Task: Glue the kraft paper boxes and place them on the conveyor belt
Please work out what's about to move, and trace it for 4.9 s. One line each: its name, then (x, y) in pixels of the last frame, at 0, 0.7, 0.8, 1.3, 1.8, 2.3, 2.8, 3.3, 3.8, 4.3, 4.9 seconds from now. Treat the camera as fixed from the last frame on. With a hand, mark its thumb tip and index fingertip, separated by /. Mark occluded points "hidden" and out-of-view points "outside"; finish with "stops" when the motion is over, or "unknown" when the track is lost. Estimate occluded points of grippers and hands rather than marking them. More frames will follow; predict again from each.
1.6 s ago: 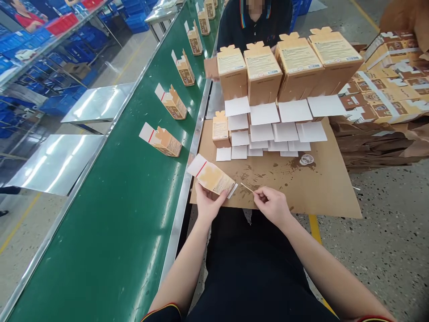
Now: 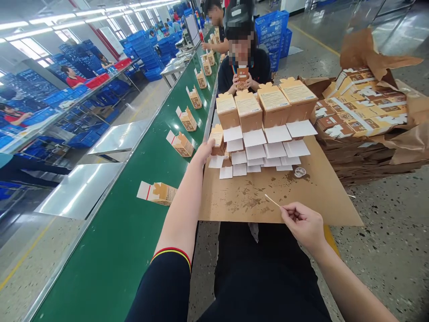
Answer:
thin wooden glue stick: (273, 201) (246, 214) (243, 214) (243, 211) (259, 209) (267, 203) (283, 197) (313, 187) (305, 175) (313, 175) (254, 211)
kraft paper box: (213, 161) (211, 187) (212, 186) (212, 186) (222, 195) (160, 205) (182, 172) stops
kraft paper box: hidden hidden hidden hidden (209, 138) (209, 138) (209, 138) (208, 134) (206, 176) (209, 183) (212, 191)
right hand: (279, 206)/(281, 215) (256, 218)/(257, 226) (251, 218)/(253, 226) (249, 214)/(252, 222) (267, 215)/(268, 223) (274, 210)/(276, 218) (289, 202)/(291, 208) (320, 193)/(321, 199) (308, 179)/(311, 184) (320, 181)/(321, 185) (264, 215)/(263, 222)

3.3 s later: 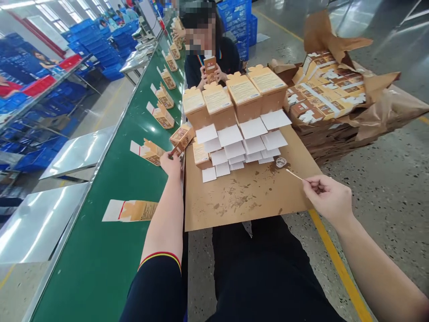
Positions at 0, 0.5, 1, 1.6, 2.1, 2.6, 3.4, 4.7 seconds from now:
thin wooden glue stick: (295, 175) (287, 164) (293, 163) (243, 210) (237, 211) (258, 199) (268, 190) (236, 217)
kraft paper box: (182, 137) (184, 186) (189, 193) (195, 200) (196, 200) (214, 208) (150, 170) (150, 170)
kraft paper box: hidden hidden hidden hidden hidden (194, 146) (194, 146) (197, 197)
left hand: (175, 153)/(173, 152) (186, 222)/(188, 216) unknown
right hand: (301, 181)/(304, 186) (289, 168)/(293, 172) (300, 169)/(302, 172) (253, 212)/(253, 219) (245, 213)/(247, 221) (265, 203)/(266, 210) (274, 195)/(276, 200) (246, 218)/(248, 227)

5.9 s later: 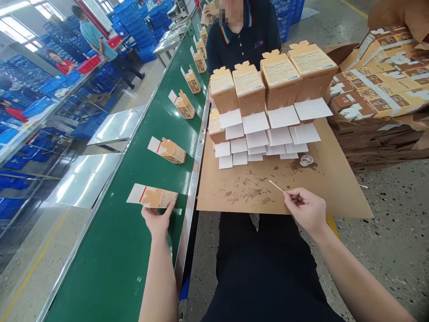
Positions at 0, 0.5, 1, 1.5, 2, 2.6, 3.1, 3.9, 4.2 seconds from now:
thin wooden glue stick: (277, 186) (278, 184) (280, 192) (246, 207) (261, 196) (270, 195) (279, 186) (311, 163) (317, 162)
kraft paper box: (159, 198) (182, 109) stops
kraft paper box: (216, 125) (216, 125) (199, 153) (214, 180) (224, 187) (186, 196) (159, 133) stops
kraft paper box: hidden hidden hidden hidden hidden (210, 130) (210, 130) (208, 139) (206, 142)
left hand: (172, 202)/(147, 203) (202, 130)/(201, 131) (204, 162)/(204, 154) (224, 189)/(213, 181) (237, 199)/(218, 188) (204, 199)/(180, 197) (159, 211)/(132, 220) (190, 142)/(195, 144) (201, 139)/(204, 144)
right hand: (283, 193)/(284, 199) (283, 190)/(284, 197) (289, 200)/(288, 206) (255, 211)/(255, 219) (268, 202)/(268, 209) (277, 202)/(278, 209) (285, 193)/(286, 199) (316, 169)/(314, 172) (325, 170)/(326, 172)

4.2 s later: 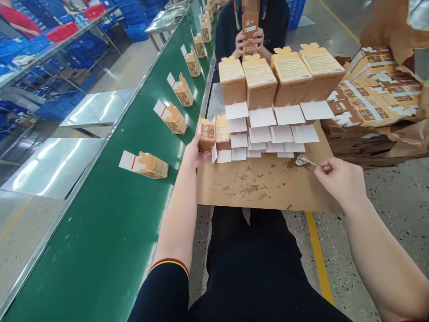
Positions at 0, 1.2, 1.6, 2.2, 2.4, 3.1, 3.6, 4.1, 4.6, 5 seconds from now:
thin wooden glue stick: (310, 162) (241, 201) (257, 189) (261, 191) (264, 186) (294, 184) (308, 168) (308, 163) stops
kraft paper box: (206, 134) (211, 172) (223, 181) (205, 188) (147, 190) (181, 97) stops
kraft paper box: hidden (218, 120) (218, 120) (218, 120) (218, 120) (218, 120) (202, 125) (205, 173) (211, 174) (211, 174)
left hand: (200, 131)/(202, 137) (218, 184)/(207, 178) (233, 195)/(212, 184) (211, 193)/(190, 188) (167, 190)/(137, 194) (190, 139)/(189, 141) (197, 137)/(200, 137) (214, 184)/(205, 174) (221, 187)/(210, 175) (222, 188)/(209, 175)
right hand: (317, 170)/(317, 172) (249, 205)/(248, 212) (264, 195)/(263, 201) (269, 195)/(268, 203) (271, 192)/(269, 199) (302, 191)/(297, 195) (313, 175)/(311, 178) (311, 168)/(313, 173) (312, 166)/(317, 171) (317, 165)/(318, 169)

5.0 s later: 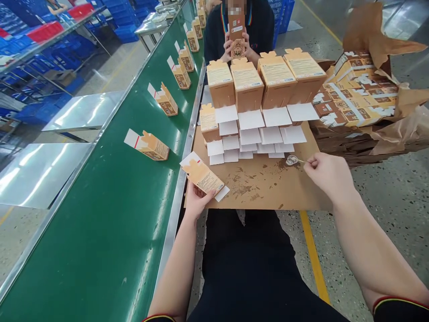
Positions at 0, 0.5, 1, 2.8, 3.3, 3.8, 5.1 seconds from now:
thin wooden glue stick: (300, 161) (231, 201) (247, 189) (289, 184) (296, 163) (300, 160) (255, 191)
kraft paper box: (203, 176) (203, 175) (213, 183) (169, 135) stops
kraft paper box: hidden hidden hidden (193, 104) (212, 172) (206, 177) (213, 187)
left hand: (215, 190)/(202, 177) (215, 188)/(202, 177) (223, 197)/(207, 183) (186, 106)/(188, 109) (208, 185)/(197, 175) (215, 189)/(203, 177) (213, 193)/(198, 186)
right hand: (306, 165)/(308, 169) (239, 205)/(239, 212) (254, 194)/(255, 200) (296, 191)/(293, 195) (300, 168)/(301, 171) (302, 165)/(304, 170) (263, 197)/(263, 204)

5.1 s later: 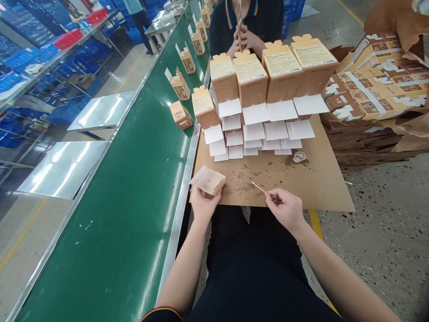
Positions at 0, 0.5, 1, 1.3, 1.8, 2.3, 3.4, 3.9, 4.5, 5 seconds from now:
thin wooden glue stick: (259, 188) (271, 178) (286, 179) (308, 165) (305, 159) (238, 200) (259, 189) (270, 183) (303, 167) (304, 159)
kraft paper box: (210, 182) (140, 172) stops
kraft paper box: (204, 106) (204, 106) (205, 107) (182, 106) (201, 176) (206, 176) (155, 190) (145, 175) stops
kraft paper box: hidden hidden hidden hidden (204, 102) (204, 102) (204, 102) (204, 102) (203, 103) (176, 165)
left hand: (217, 189)/(203, 182) (151, 192)/(120, 198) (208, 97)/(203, 100) (188, 111)/(186, 109) (211, 185)/(200, 172) (217, 185)/(201, 175) (177, 189)/(152, 186) (147, 197)/(118, 202) (197, 99)/(193, 106) (177, 178)/(176, 163)
right hand: (267, 194)/(267, 201) (278, 184)/(278, 190) (293, 187)/(291, 191) (313, 173)/(311, 177) (312, 164)/(312, 167) (243, 204)/(244, 211) (267, 196)/(267, 202) (275, 189)/(275, 195) (304, 174)/(304, 179) (307, 163)/(311, 166)

